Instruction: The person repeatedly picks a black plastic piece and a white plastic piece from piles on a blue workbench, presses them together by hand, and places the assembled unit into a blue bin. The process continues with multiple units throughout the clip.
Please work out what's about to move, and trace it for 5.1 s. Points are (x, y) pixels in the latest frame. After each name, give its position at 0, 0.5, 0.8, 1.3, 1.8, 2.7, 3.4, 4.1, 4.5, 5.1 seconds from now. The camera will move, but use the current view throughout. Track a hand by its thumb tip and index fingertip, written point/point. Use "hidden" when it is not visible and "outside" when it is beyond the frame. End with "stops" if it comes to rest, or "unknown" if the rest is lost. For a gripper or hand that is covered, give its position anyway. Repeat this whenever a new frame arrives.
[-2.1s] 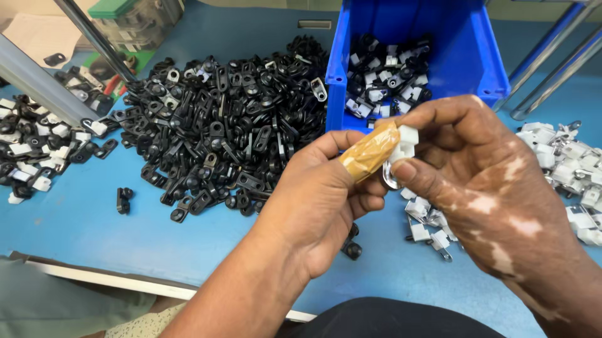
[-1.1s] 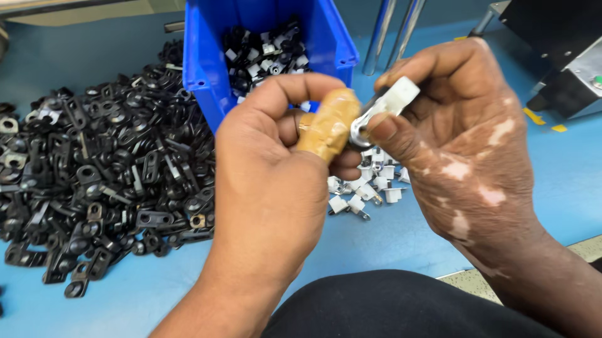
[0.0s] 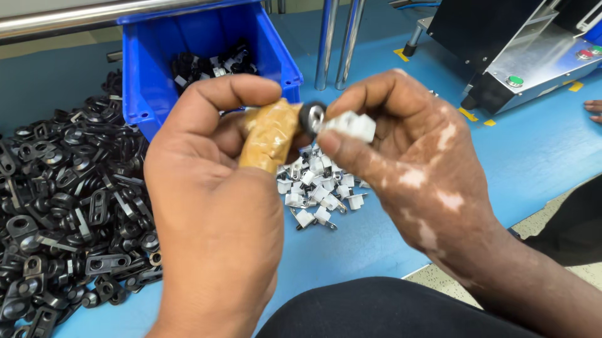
white plastic piece with metal tab: (350, 128) (334, 147) (344, 152) (326, 161) (332, 155) (320, 178) (294, 178) (321, 223) hidden hidden
black oblong plastic piece: (311, 117) (326, 113) (352, 108) (332, 134) (322, 132) (310, 156) (280, 172) (313, 227) hidden hidden
black oblong plastic piece: hidden hidden hidden hidden hidden hidden hidden (239, 208) (250, 206) (269, 204)
left hand: (293, 139)/(280, 97) (305, 130)/(297, 103) (323, 128)/(317, 101) (287, 128)/(308, 121) (298, 184)/(304, 174) (279, 226)/(308, 197) (263, 194)/(276, 161) (260, 266)/(265, 253) (259, 198)/(240, 198) (247, 214)/(261, 185)
right hand: (324, 142)/(334, 108) (320, 179)/(348, 131) (308, 196)/(364, 130) (308, 206)/(366, 114) (312, 196)/(346, 110) (305, 212)/(320, 135) (289, 213)/(295, 148) (313, 227)/(309, 197) (313, 198)/(302, 176) (277, 203)/(269, 183)

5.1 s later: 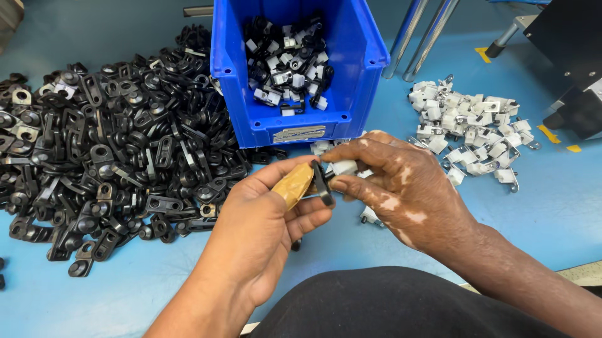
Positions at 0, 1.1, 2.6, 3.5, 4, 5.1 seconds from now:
white plastic piece with metal tab: (342, 168) (354, 144) (367, 114) (373, 108) (355, 125) (380, 153)
black oblong plastic piece: (322, 183) (361, 166) (346, 110) (352, 117) (329, 139) (362, 162)
left hand: (300, 189)/(317, 163) (323, 168)/(339, 143) (327, 141)/(314, 94) (323, 144)/(319, 115) (313, 128)/(307, 109) (366, 124)/(357, 93)
right hand: (334, 184)/(326, 163) (361, 161)/(353, 137) (359, 146)/(380, 90) (361, 136)/(393, 96) (344, 141)/(376, 100) (388, 175)/(404, 132)

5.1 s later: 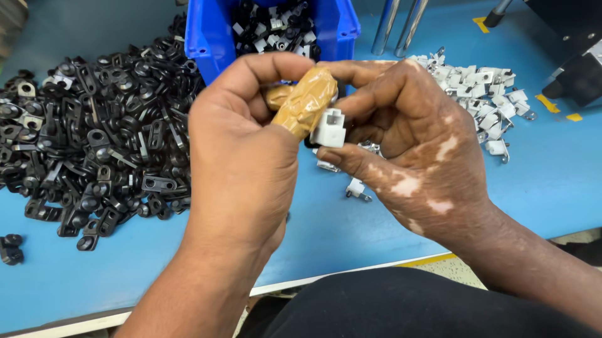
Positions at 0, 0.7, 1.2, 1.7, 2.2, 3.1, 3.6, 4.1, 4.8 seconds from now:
white plastic piece with metal tab: (329, 128) (321, 119) (271, 32) hidden hidden hidden hidden hidden hidden
black oblong plastic piece: (313, 137) (310, 100) (260, 40) hidden hidden hidden hidden hidden hidden
white plastic piece with metal tab: (356, 189) (356, 189) (356, 189) (351, 190) (327, 107) (285, 85) (318, 49) (344, 47) (330, 84)
black oblong plastic piece: (261, 216) (261, 216) (261, 216) (270, 177) (293, 127) (242, 96) (260, 40) (273, 51) (277, 74)
left hand: (317, 98)/(308, 65) (274, 109)/(293, 91) (269, 224)/(269, 197) (264, 183)/(268, 152) (276, 132)/(300, 140) (264, 103)/(258, 61) (290, 73)/(274, 39) (284, 66)/(264, 27) (274, 115)/(253, 65)
right hand: (333, 149)/(350, 104) (313, 156)/(349, 108) (347, 66)/(358, 39) (356, 198)/(350, 188) (335, 121)/(325, 102) (289, 102)/(297, 49) (310, 92)/(344, 26) (317, 76)/(361, 28) (314, 102)/(329, 65)

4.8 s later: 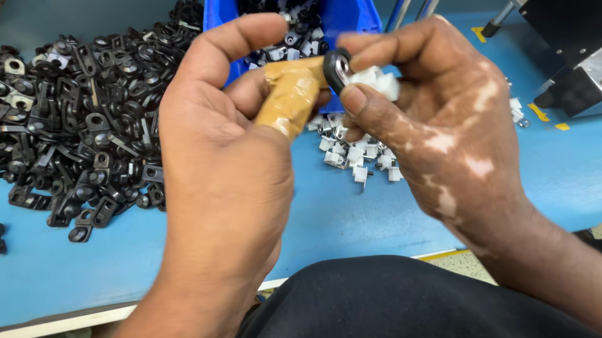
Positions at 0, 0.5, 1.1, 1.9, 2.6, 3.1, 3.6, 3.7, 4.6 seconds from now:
white plastic piece with metal tab: (373, 84) (348, 138) (375, 119) hidden hidden hidden hidden hidden hidden
black oblong plastic piece: (336, 69) (353, 93) (372, 89) hidden hidden hidden hidden hidden hidden
white plastic piece with metal tab: hidden hidden hidden (344, 157) (341, 114) (363, 71) (368, 86) (387, 73) (458, 57)
black oblong plastic piece: hidden hidden hidden (302, 169) (311, 112) (338, 79) (339, 121) (354, 90) (405, 70)
left hand: (305, 114)/(286, 60) (331, 130)/(325, 75) (332, 116)/(326, 78) (306, 153)/(296, 147) (298, 114)/(321, 123) (342, 91)/(336, 41) (337, 78)/(336, 59) (345, 70)/(346, 46) (381, 57)/(367, 38)
right hand: (350, 102)/(368, 64) (324, 176)/(376, 99) (341, 159)/(398, 99) (340, 166)/(343, 145) (348, 131)/(345, 104) (363, 96)/(364, 66) (362, 112)/(394, 58) (366, 97)/(410, 44) (420, 84)/(441, 50)

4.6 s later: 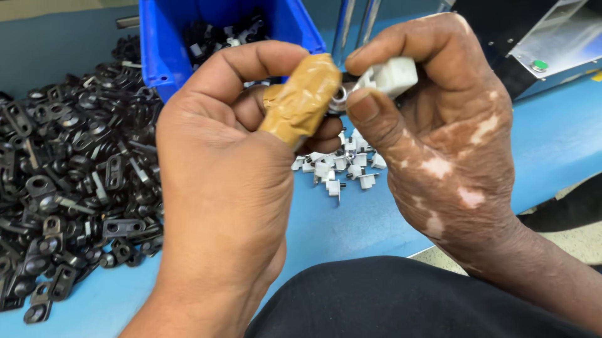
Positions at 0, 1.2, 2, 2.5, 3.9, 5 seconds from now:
white plastic piece with metal tab: (388, 79) (361, 122) (351, 121) (321, 149) hidden hidden
black oblong plastic piece: (342, 95) (351, 89) (360, 95) (324, 125) hidden hidden
white plastic piece with metal tab: (333, 188) (333, 188) (333, 188) (333, 188) (341, 191) (386, 134)
black oblong plastic piece: hidden hidden hidden hidden (248, 184) (367, 161)
left hand: (317, 86)/(303, 67) (331, 111)/(325, 48) (315, 126)/(313, 79) (296, 123)/(291, 88) (270, 184)/(268, 165) (333, 175)/(359, 142)
right hand: (358, 109)/(372, 72) (343, 162)/(383, 109) (328, 164)/(380, 73) (302, 187)/(342, 106) (336, 199)/(334, 179) (378, 153)/(382, 116)

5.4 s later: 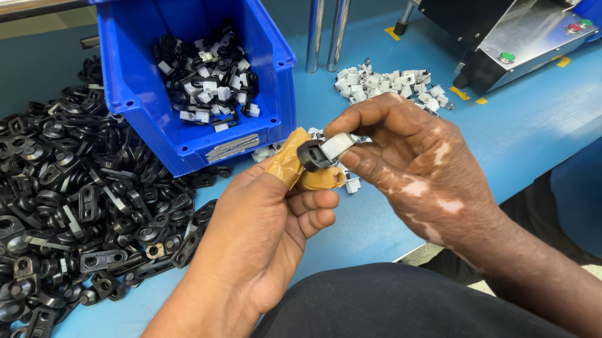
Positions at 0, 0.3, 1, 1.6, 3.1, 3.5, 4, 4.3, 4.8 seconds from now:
white plastic piece with metal tab: (337, 146) (333, 144) (310, 139) (250, 158) (319, 129) (329, 127) (373, 108) (377, 114) (366, 106)
black oblong plastic piece: (314, 156) (313, 159) (310, 168) (251, 181) (300, 161) (307, 153) (330, 109) (331, 115) (329, 97)
left hand: (297, 154)/(319, 149) (289, 142)/(315, 150) (267, 150)/(289, 153) (220, 169)/(241, 158) (295, 135)/(283, 117) (293, 131)/(286, 124) (305, 120)/(293, 90) (311, 129)/(297, 88) (301, 124)/(286, 86)
right hand: (347, 160)/(340, 133) (347, 158)/(333, 129) (322, 153)/(312, 118) (260, 168)/(242, 139) (312, 160)/(329, 103) (312, 153)/(345, 116) (343, 125)/(370, 95) (340, 123)/(353, 98) (340, 122)/(353, 99)

